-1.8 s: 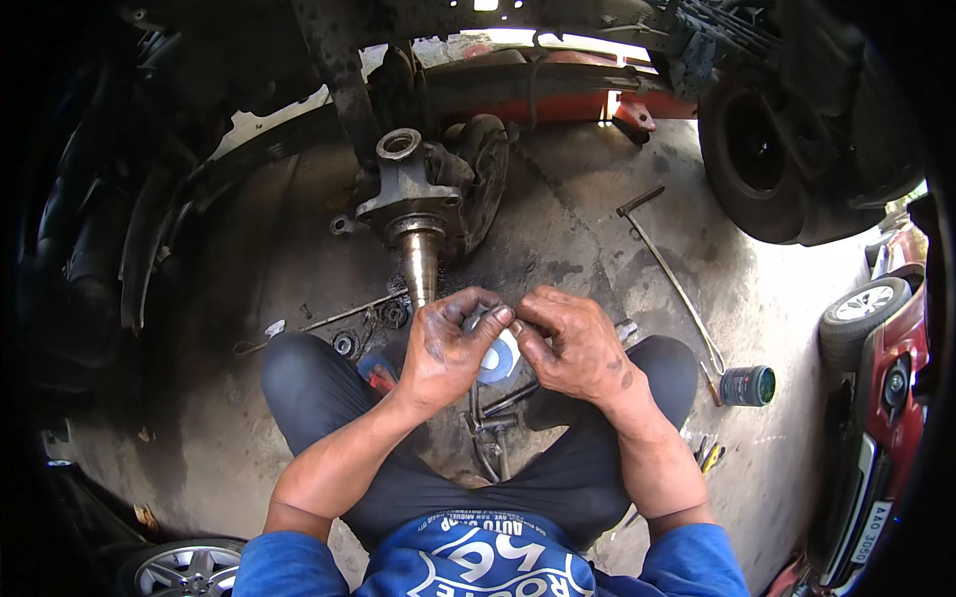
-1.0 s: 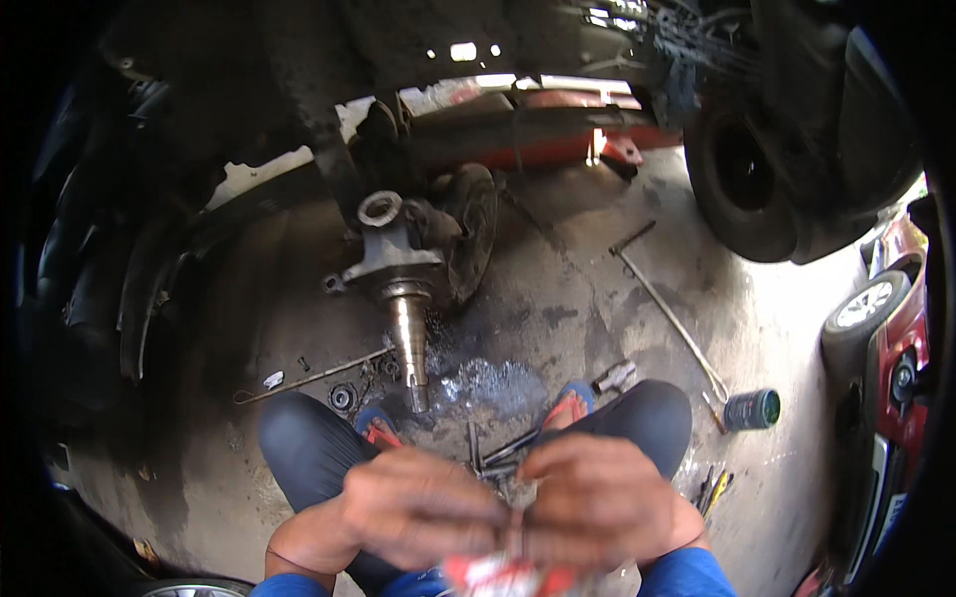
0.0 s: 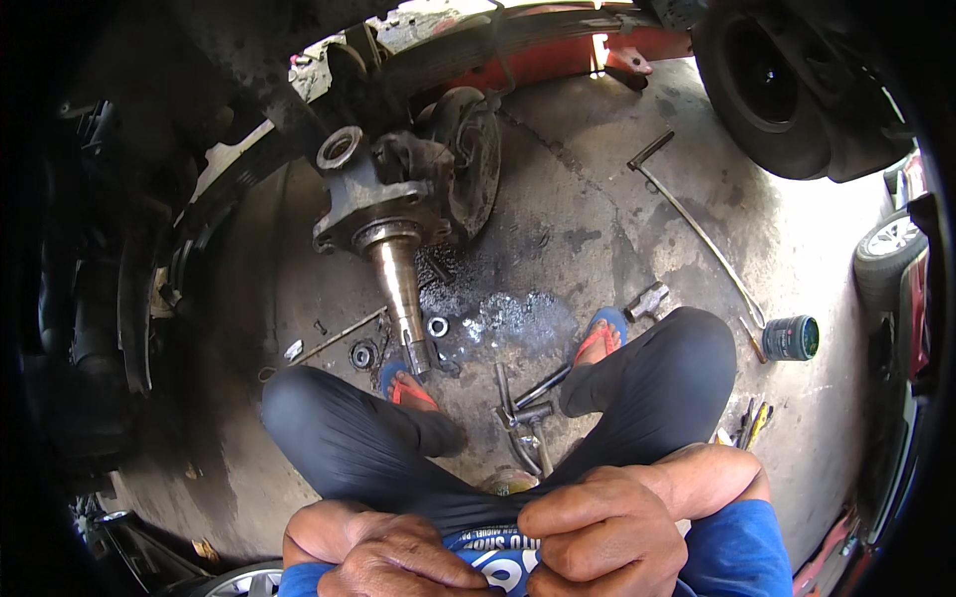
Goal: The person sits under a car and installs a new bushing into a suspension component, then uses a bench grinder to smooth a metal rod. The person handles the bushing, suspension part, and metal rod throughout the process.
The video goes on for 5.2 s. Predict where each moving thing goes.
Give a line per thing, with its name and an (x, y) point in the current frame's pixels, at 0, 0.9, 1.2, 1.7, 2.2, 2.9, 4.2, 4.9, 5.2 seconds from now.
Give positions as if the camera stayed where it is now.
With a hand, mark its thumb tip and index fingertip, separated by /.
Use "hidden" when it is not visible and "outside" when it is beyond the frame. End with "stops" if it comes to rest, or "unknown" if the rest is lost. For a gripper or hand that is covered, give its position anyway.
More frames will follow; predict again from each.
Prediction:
clear and red plastic packet: hidden hidden hidden (520, 347) (514, 344) hidden (509, 299) (505, 323) (510, 297)
thin metal shim washer: hidden hidden hidden (521, 359) (507, 355) hidden (510, 318) stops
left hand: outside outside outside/(555, 589) (505, 346)/(494, 324) (510, 323)/(510, 300) outside (489, 293)/(499, 270) (470, 279)/(499, 329) (492, 273)/(500, 287)
right hand: outside outside (599, 578)/(597, 566) (540, 333)/(541, 320) (542, 326)/(545, 309) (659, 308)/(606, 253) (548, 327)/(549, 322) (511, 383)/(516, 380) (533, 338)/(535, 339)

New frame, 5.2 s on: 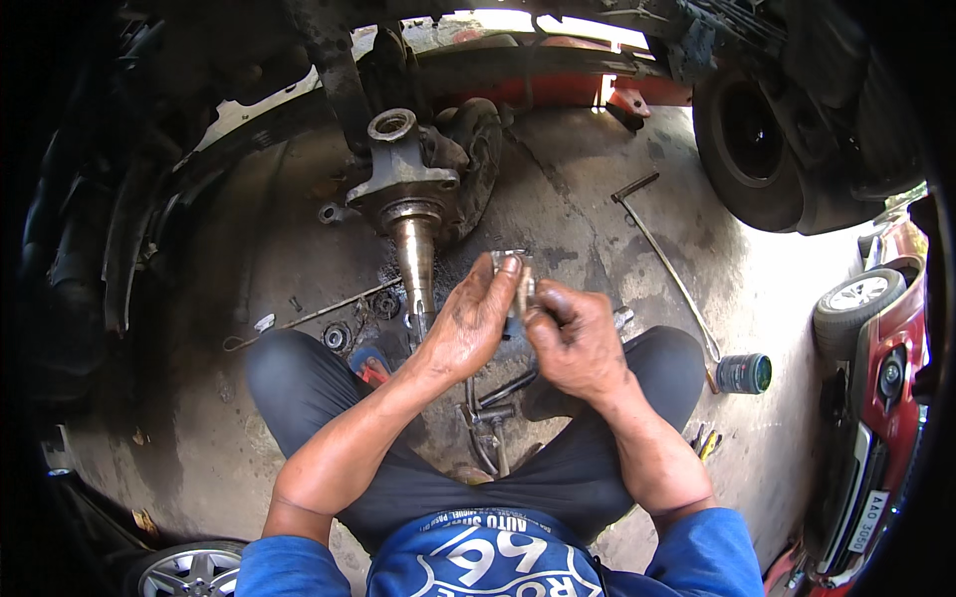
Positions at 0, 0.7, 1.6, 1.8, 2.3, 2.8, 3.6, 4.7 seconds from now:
clear and red plastic packet: (514, 287) (497, 315) (499, 275) (516, 290) (510, 275) (527, 357) (474, 393) (474, 393)
thin metal shim washer: (517, 298) hidden (505, 283) (525, 300) (525, 314) (597, 268) (592, 485) (704, 397)
left hand: (511, 259)/(504, 278) (517, 338)/(524, 322) (508, 278)/(514, 252) (513, 287)/(526, 279) (504, 272)/(526, 302) (521, 349)/(501, 352) (480, 362)/(476, 336) (501, 394)/(493, 359)
right hand: (534, 322)/(535, 323) (525, 328)/(535, 334) (554, 285)/(557, 247) (563, 294)/(559, 280) (560, 315)/(541, 251) (606, 267)/(606, 262) (602, 480)/(602, 481) (715, 399)/(711, 397)

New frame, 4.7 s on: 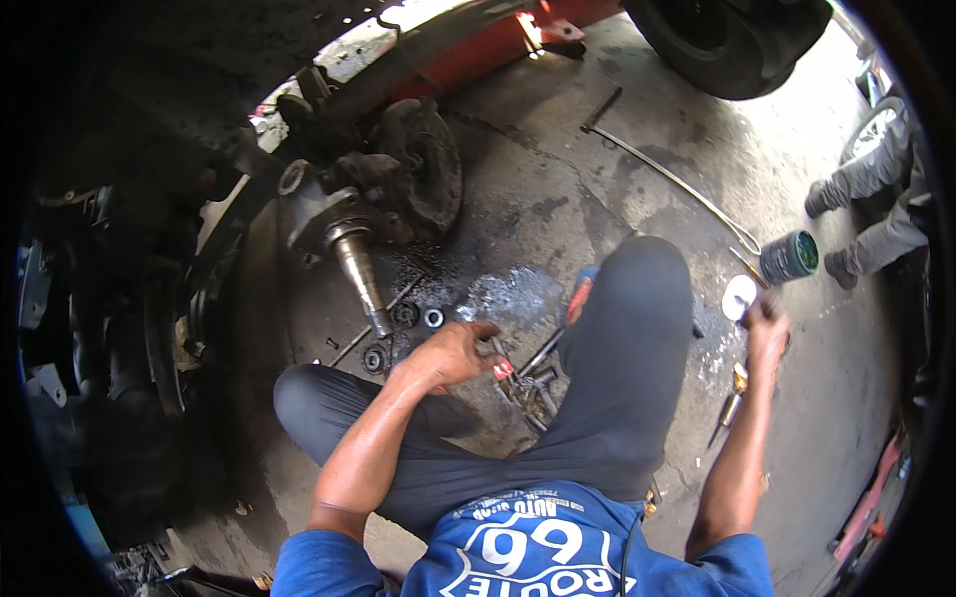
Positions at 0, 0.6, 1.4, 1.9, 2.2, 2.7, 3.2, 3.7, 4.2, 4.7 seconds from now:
steering knuckle with spindle: (332, 221) (332, 221) (330, 236) (327, 244) (326, 245) (324, 259) (328, 249) stops
thin metal shim washer: (739, 298) (355, 166) (336, 202) (324, 197) (320, 201) (323, 201) (325, 205) (324, 202) hidden hidden
left hand: (505, 362)/(493, 331) (224, 263)/(238, 246) (264, 244)/(274, 226) (259, 244)/(273, 224) (257, 242)/(274, 220) (274, 272)/(287, 261) (368, 275)/(369, 284) stops
right hand: (751, 298)/(749, 296) (372, 154)/(372, 164) (339, 178)/(343, 186) (331, 185)/(329, 189) (323, 187)/(320, 190) (323, 186)/(329, 192) (325, 194)/(322, 195) stops

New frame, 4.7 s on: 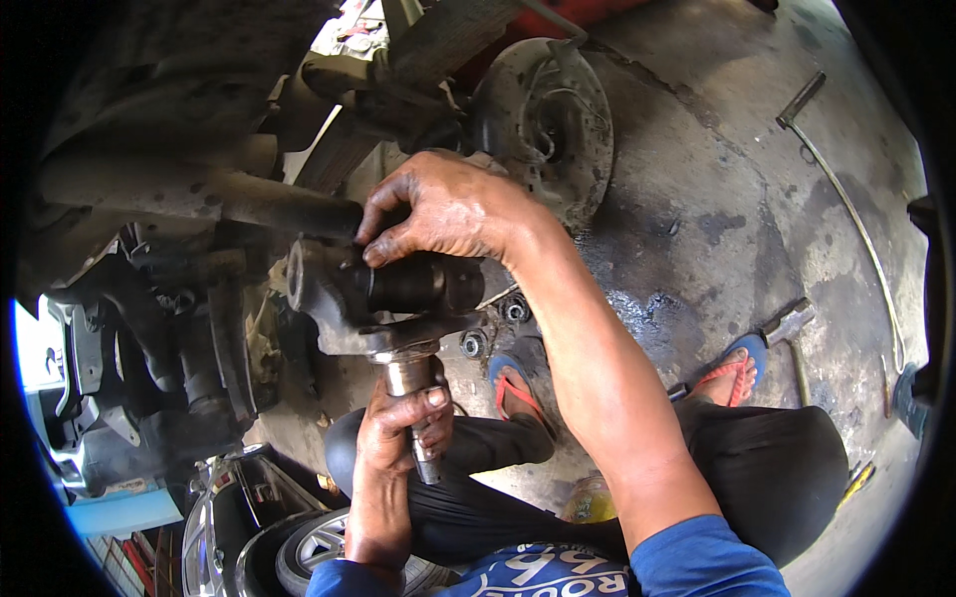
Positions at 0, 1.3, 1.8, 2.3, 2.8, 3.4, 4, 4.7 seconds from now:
steering knuckle with spindle: (390, 328) (386, 332) (386, 328) (386, 325) (388, 323) (385, 322) (360, 282) (390, 285)
left hand: (440, 394)/(440, 371) (434, 401)/(433, 378) (436, 400)/(434, 378) (435, 397)/(433, 373) (435, 394)/(433, 372) (425, 392)/(426, 372) (403, 331)/(404, 329) (444, 359)/(435, 352)
right hand: (371, 269)/(366, 241) (370, 285)/(368, 252) (372, 276)/(361, 247) (371, 275)/(369, 247) (368, 269)/(361, 237) (373, 230)/(377, 183) (742, 500)/(742, 496) (690, 521)/(696, 515)

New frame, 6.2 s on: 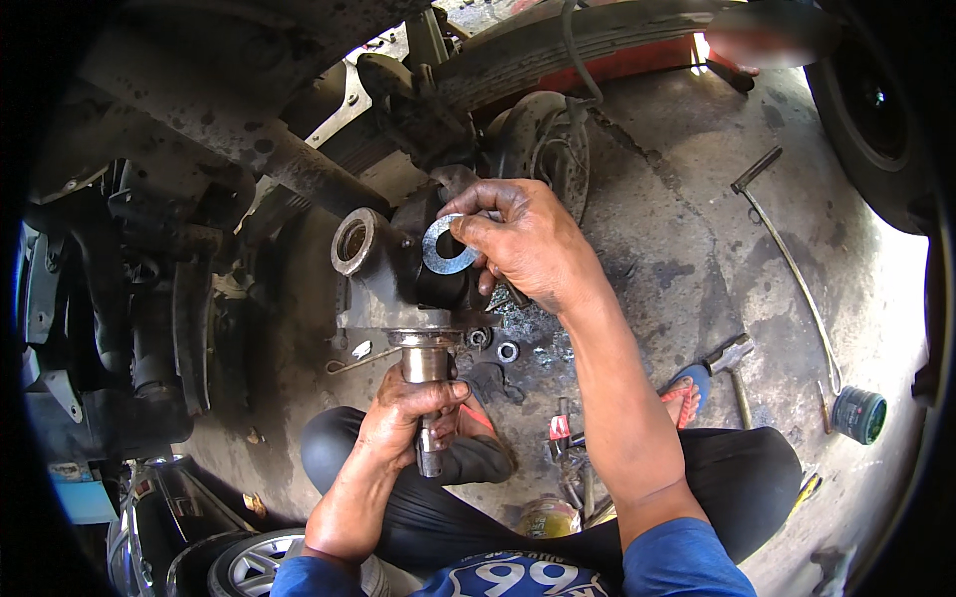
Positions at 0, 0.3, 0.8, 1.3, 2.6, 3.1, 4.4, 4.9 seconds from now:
thin metal shim washer: (450, 243) (447, 243) (434, 255) (438, 248) (427, 252) (427, 261) (421, 263) (418, 267)
left hand: (463, 387)/(451, 379) (462, 386)/(448, 383) (459, 391)/(443, 373) (465, 387)/(452, 378) (472, 389)/(458, 371) (467, 393)/(454, 374) (446, 400)/(437, 373) (433, 398)/(426, 372)
right hand: (452, 228)/(450, 225) (451, 226)/(446, 226) (436, 225)/(430, 238) (440, 230)/(460, 248) (431, 233)/(442, 245) (426, 250)/(440, 262) (424, 235)/(431, 258) (424, 245)/(437, 269)

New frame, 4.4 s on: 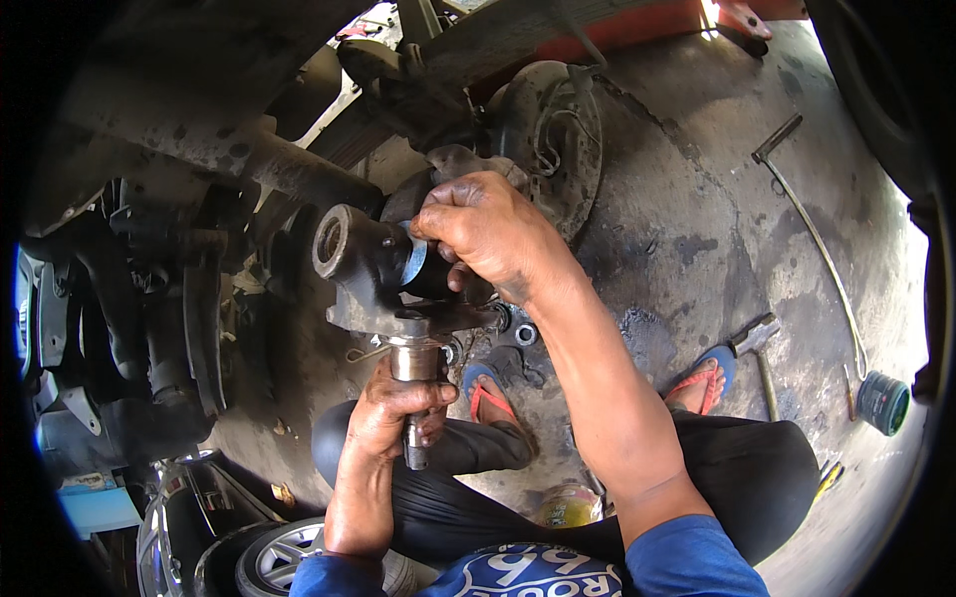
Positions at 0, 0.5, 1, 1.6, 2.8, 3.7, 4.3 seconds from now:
thin metal shim washer: (414, 254) (408, 259) (409, 263) (395, 264) (459, 211) (429, 231) (434, 245)
left hand: (450, 395)/(442, 366) (436, 393)/(432, 364) (436, 388)/(428, 373) (423, 383)/(423, 356) (424, 381)/(423, 362) (438, 392)/(427, 376) (444, 392)/(438, 369)
right hand: (415, 224)/(424, 247) (413, 234)/(429, 260) (411, 241)/(426, 268) (401, 240)/(409, 259) (476, 199)/(474, 231) (446, 211)/(450, 240) (449, 224)/(452, 251)

